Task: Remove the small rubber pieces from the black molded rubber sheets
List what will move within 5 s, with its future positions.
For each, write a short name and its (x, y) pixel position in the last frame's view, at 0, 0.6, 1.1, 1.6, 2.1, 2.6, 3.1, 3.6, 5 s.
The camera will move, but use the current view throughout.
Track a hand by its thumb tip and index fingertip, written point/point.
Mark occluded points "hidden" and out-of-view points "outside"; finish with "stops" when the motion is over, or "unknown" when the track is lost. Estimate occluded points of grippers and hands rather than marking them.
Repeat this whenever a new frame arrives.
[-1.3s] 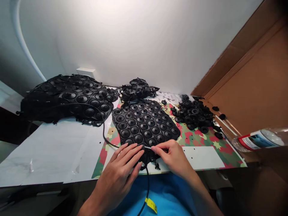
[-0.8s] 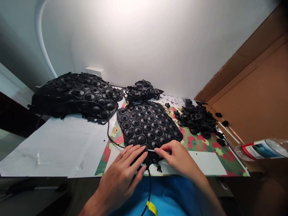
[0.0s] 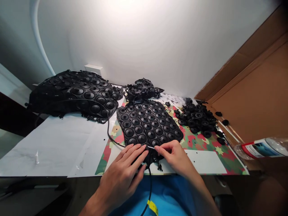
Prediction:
metal tweezers: (155, 148) (156, 149) (155, 150) (155, 138) (152, 138) (154, 136) (148, 128) (150, 122) (150, 110)
left hand: (141, 164)/(150, 151) (141, 164)/(150, 151) (140, 163)/(150, 151) (141, 164)/(149, 151) (147, 166)/(152, 148) (148, 168)/(152, 147) (148, 151)/(149, 136) (148, 150)/(149, 134) (149, 143)/(150, 122)
right hand: (155, 147)/(161, 160) (155, 147)/(161, 160) (156, 149)/(160, 162) (155, 136)/(156, 145) (150, 136)/(156, 144) (153, 133)/(161, 144) (146, 126)/(156, 134) (148, 120)/(154, 131) (147, 109)/(152, 119)

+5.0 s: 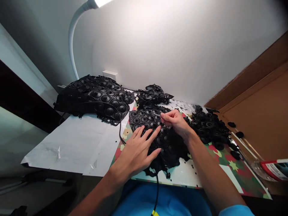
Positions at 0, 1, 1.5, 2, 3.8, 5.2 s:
metal tweezers: (161, 116) (152, 117) (149, 113) (148, 111) hidden (143, 120)
left hand: (159, 149)/(160, 128) (152, 137)/(151, 125) (152, 135)/(150, 126) (153, 136)/(149, 126) (138, 132)/(139, 120) (138, 133)/(140, 122)
right hand: (158, 115)/(162, 125) (150, 113)/(156, 121) (144, 111)/(152, 117) (145, 106)/(152, 115) unknown

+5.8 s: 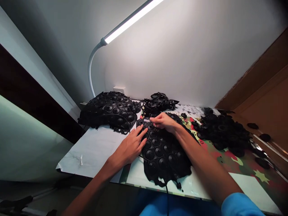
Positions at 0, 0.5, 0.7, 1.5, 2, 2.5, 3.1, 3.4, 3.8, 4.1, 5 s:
metal tweezers: (150, 121) (152, 130) (151, 133) (155, 139) (158, 135) (157, 150) (156, 150) (160, 151) (162, 151) (160, 165) (175, 146)
left hand: (146, 139)/(148, 130) (144, 144)/(145, 134) (145, 146)/(147, 136) (146, 153)/(149, 142) (147, 156)/(150, 144) (146, 165)/(154, 157) (147, 167)/(153, 158) (147, 167)/(153, 157) (146, 173)/(154, 163) (146, 179)/(155, 170) (149, 178)/(156, 172)
right hand: (149, 118)/(156, 126) (147, 130)/(158, 135) (147, 132)/(159, 137) (151, 139)/(163, 144) (157, 135)/(166, 143) (156, 150)/(167, 155) (154, 149)/(167, 154) (158, 148)/(170, 155) (161, 149)/(175, 157) (161, 162)/(174, 168) (175, 145)/(182, 157)

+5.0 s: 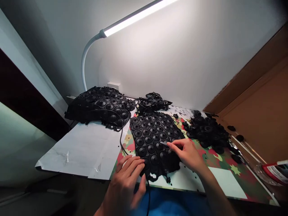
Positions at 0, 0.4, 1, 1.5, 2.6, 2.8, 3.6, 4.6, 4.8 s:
black molded rubber sheet: (156, 141) (156, 141) (156, 141) (159, 140) (159, 125) (160, 125) (174, 127) (187, 84) (182, 82)
metal tweezers: (166, 144) (187, 169) (149, 178) (137, 174) (175, 143) (185, 146) (210, 113) (235, 66) (235, 61)
left hand: (141, 174)/(148, 168) (139, 161)/(141, 166) (125, 157)/(126, 143) (123, 154)/(129, 145) (138, 126)/(139, 125) (139, 125)/(139, 125) (166, 104)/(167, 104) (190, 50)/(194, 47) (184, 49)/(187, 46)
right hand: (167, 143)/(172, 155) (188, 166)/(190, 171) (145, 191)/(153, 180) (143, 176)/(143, 175) (185, 144)/(176, 142) (192, 147)/(182, 144) (199, 109)/(195, 110) (225, 69)/(229, 69) (233, 65)/(237, 64)

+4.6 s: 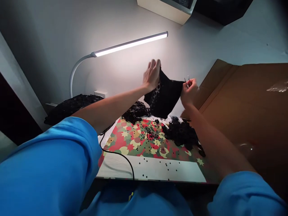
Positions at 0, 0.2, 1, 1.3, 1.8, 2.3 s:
black molded rubber sheet: (163, 94) (160, 92) (168, 88) (166, 89) (159, 93) (150, 103)
metal tweezers: (188, 83) (188, 80) (212, 67) (205, 77) (202, 75) (190, 97)
right hand: (183, 84)/(184, 84) (187, 82)/(189, 81) (203, 73)/(206, 74) (198, 81)/(204, 80) (190, 80)/(199, 78) (184, 98)/(187, 100)

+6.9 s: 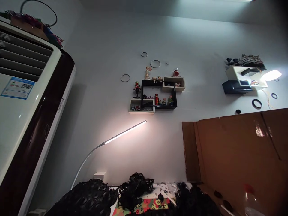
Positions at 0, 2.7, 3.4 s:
black molded rubber sheet: (151, 213) outside outside

